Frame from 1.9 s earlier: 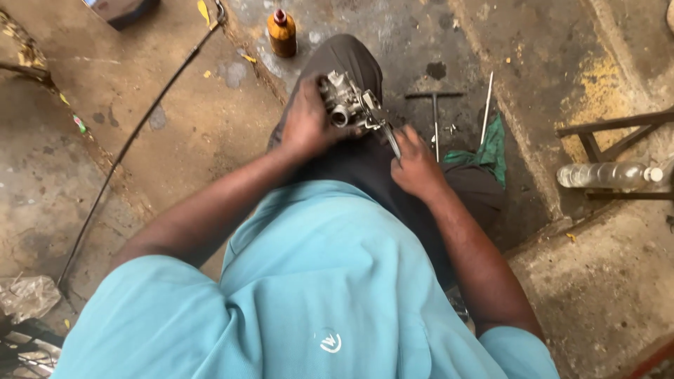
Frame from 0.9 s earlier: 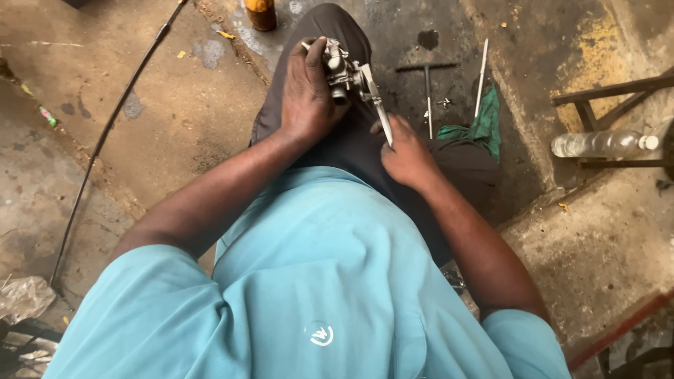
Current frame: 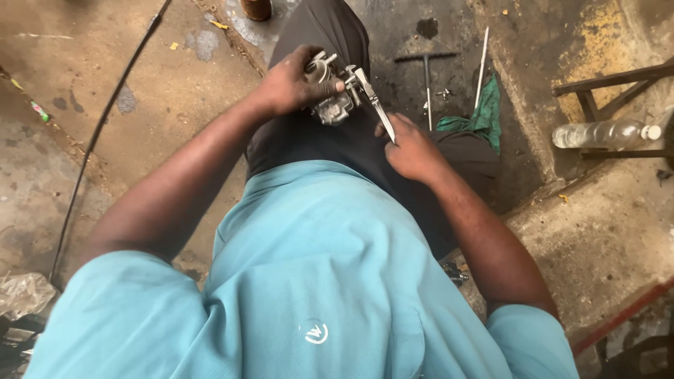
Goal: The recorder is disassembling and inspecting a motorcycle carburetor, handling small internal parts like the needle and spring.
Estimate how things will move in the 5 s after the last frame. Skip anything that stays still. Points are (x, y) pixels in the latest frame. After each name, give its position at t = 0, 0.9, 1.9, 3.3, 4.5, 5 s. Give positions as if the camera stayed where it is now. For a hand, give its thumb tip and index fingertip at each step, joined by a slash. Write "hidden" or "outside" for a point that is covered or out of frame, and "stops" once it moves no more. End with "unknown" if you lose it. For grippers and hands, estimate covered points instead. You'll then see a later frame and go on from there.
metal carburetor: (332, 89) (342, 48) (324, 51) (324, 48) (323, 50) (319, 50)
steel pliers: (374, 101) (367, 64) (364, 60) (352, 59) (362, 65) (375, 84)
left hand: (342, 91)/(317, 46) (350, 80)/(329, 16) (327, 75)/(327, 4) (331, 54)/(313, 6) (324, 60)/(319, 10) (322, 68)/(320, 10)
right hand: (393, 144)/(382, 131) (379, 118)/(378, 91) (391, 89)/(373, 64) (360, 115)/(367, 74) (382, 98)/(373, 71) (388, 113)/(384, 86)

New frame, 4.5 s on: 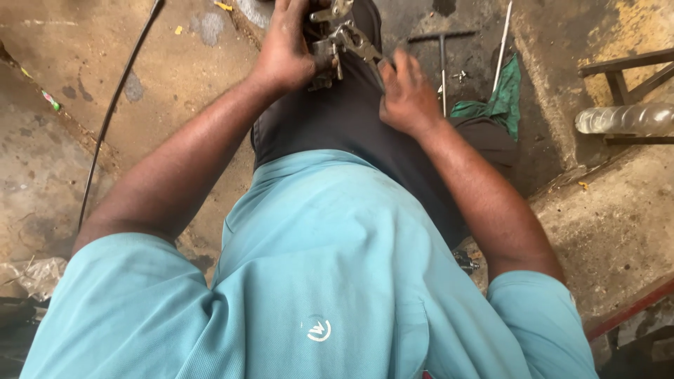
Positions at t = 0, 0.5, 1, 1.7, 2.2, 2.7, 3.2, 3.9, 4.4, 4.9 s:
metal carburetor: (327, 42) (323, 42) (318, 42) (327, 43) (326, 47) (328, 49) (332, 46) (338, 42) (343, 44) (339, 62)
steel pliers: (370, 56) (384, 74) (393, 80) (404, 87) stops
left hand: (329, 53)/outside (327, 62)/outside (318, 70)/outside (323, 68)/outside (323, 67)/(324, 1) (322, 71)/(324, 0) (319, 67)/(327, 3) (335, 70)/(329, 2) (346, 54)/outside (335, 45)/(337, 38)
right hand: (392, 89)/(382, 61) (398, 104)/(394, 76) (374, 67)/(376, 41) (333, 59)/(353, 27) (336, 69)/(344, 30) (334, 70)/(344, 35) (412, 81)/(425, 66) (476, 83)/(474, 75) unknown

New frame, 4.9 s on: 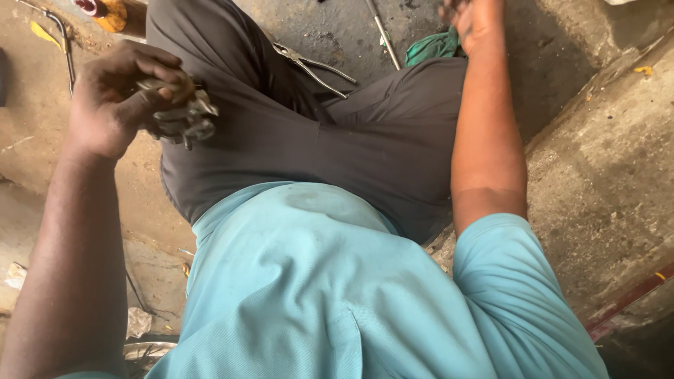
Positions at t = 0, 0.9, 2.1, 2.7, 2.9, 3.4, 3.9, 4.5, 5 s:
metal carburetor: (181, 111) (174, 138) (150, 153) stops
small needle plunger with spring: hidden (440, 5) (285, 100) (290, 96) (289, 96) (251, 73) (240, 75) (267, 92) (267, 98)
left hand: (168, 92)/(164, 84) (192, 89)/(187, 66) (266, 118)/(251, 92) (196, 52)/(204, 78) (209, 71)/(192, 76) (264, 95)/(242, 76) (242, 83)/(239, 80) (255, 108)/(253, 99) (254, 112)/(254, 105)
right hand: outside outside (285, 74)/(258, 74) (293, 75)/(292, 79) (291, 75)/(288, 79) (264, 67)/(259, 64) (312, 64)/(296, 58) (279, 89)/(275, 75) (276, 96)/(271, 81)

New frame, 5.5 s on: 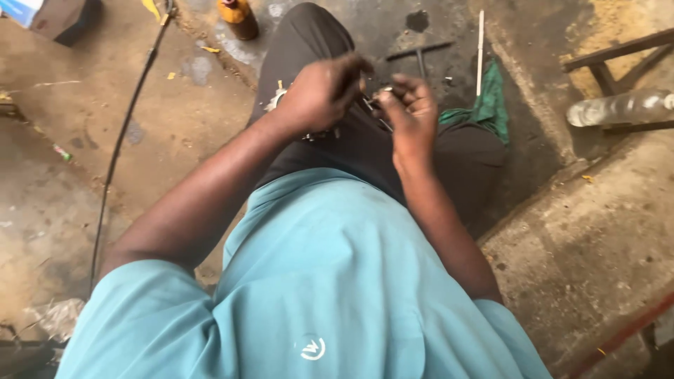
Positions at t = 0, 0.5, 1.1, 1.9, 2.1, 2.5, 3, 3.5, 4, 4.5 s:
metal carburetor: (282, 103) (307, 111) (277, 115) (279, 100) (286, 103) (304, 110) (304, 112) (301, 112) stops
small needle plunger with spring: (383, 93) (383, 91) (364, 107) (367, 107) (362, 109) (339, 99) (342, 103) (324, 98) (319, 101) (314, 104)
left hand: (361, 90)/(362, 77) (314, 84)/(290, 64) (264, 113)/(257, 75) (286, 60)/(261, 80) (296, 69)/(262, 78) (318, 82)/(275, 85) (322, 82)/(280, 83) stops
right hand: (384, 93)/(391, 80) (390, 91)/(397, 84) (370, 101)/(371, 91) (369, 101)/(366, 92) (365, 103)/(361, 93) (344, 104)/(343, 91) (348, 101)/(348, 90) (333, 105)/(324, 95) (313, 110)/(310, 99) (314, 108)/(309, 97)

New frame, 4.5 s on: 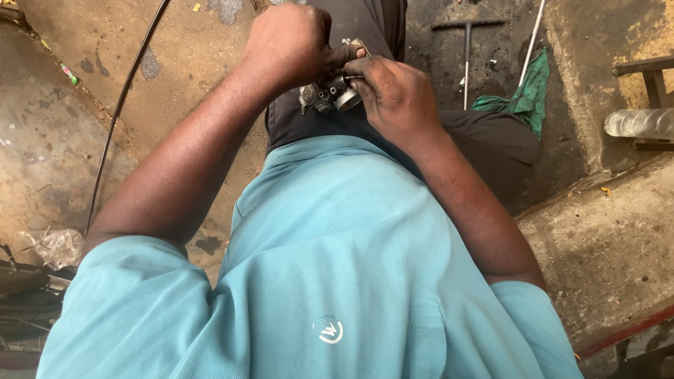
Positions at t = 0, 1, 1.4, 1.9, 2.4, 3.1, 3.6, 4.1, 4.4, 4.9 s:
metal carburetor: (331, 88) (330, 88) (327, 95) (348, 71) (360, 95) (358, 97) (343, 96) stops
small black threaded cap: hidden hidden hidden hidden hidden hidden hidden (372, 87) (366, 83) (379, 71)
left hand: (357, 52)/(314, 45) (357, 54)/(311, 49) (350, 61)/(307, 58) (351, 45)/(324, 43) (367, 61)/(361, 28) (368, 75)/(355, 35) (349, 56)/(337, 57) (358, 32)/(346, 50) (362, 33)/(347, 53) (363, 30)/(348, 51)
right hand: (351, 81)/(349, 67) (344, 82)/(348, 76) (344, 86)/(347, 82) (358, 84)/(372, 54) (356, 88)/(365, 64) (351, 88)/(368, 71) (391, 73)/(393, 60) (374, 93)/(378, 76) (368, 92)/(370, 76) (380, 81)/(383, 64)

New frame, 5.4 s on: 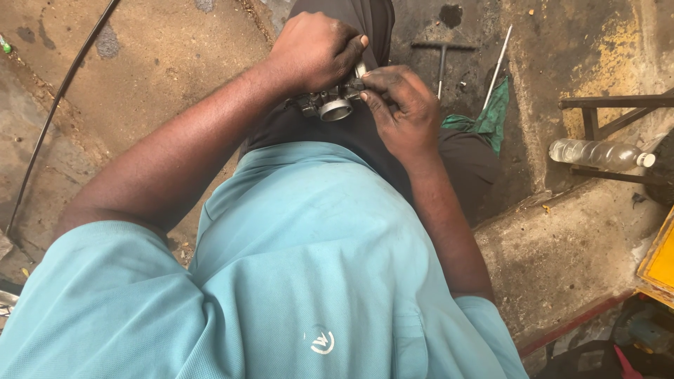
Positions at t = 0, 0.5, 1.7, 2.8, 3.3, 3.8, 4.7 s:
small black threaded cap: (357, 85) (357, 85) (344, 83) (344, 83) (343, 83) hidden hidden
left hand: (364, 38)/(345, 56) (362, 37)/(344, 55) (358, 30)/(349, 43) stops
right hand: (361, 92)/(366, 79) (358, 95)/(365, 81) (336, 92)/(349, 76) stops

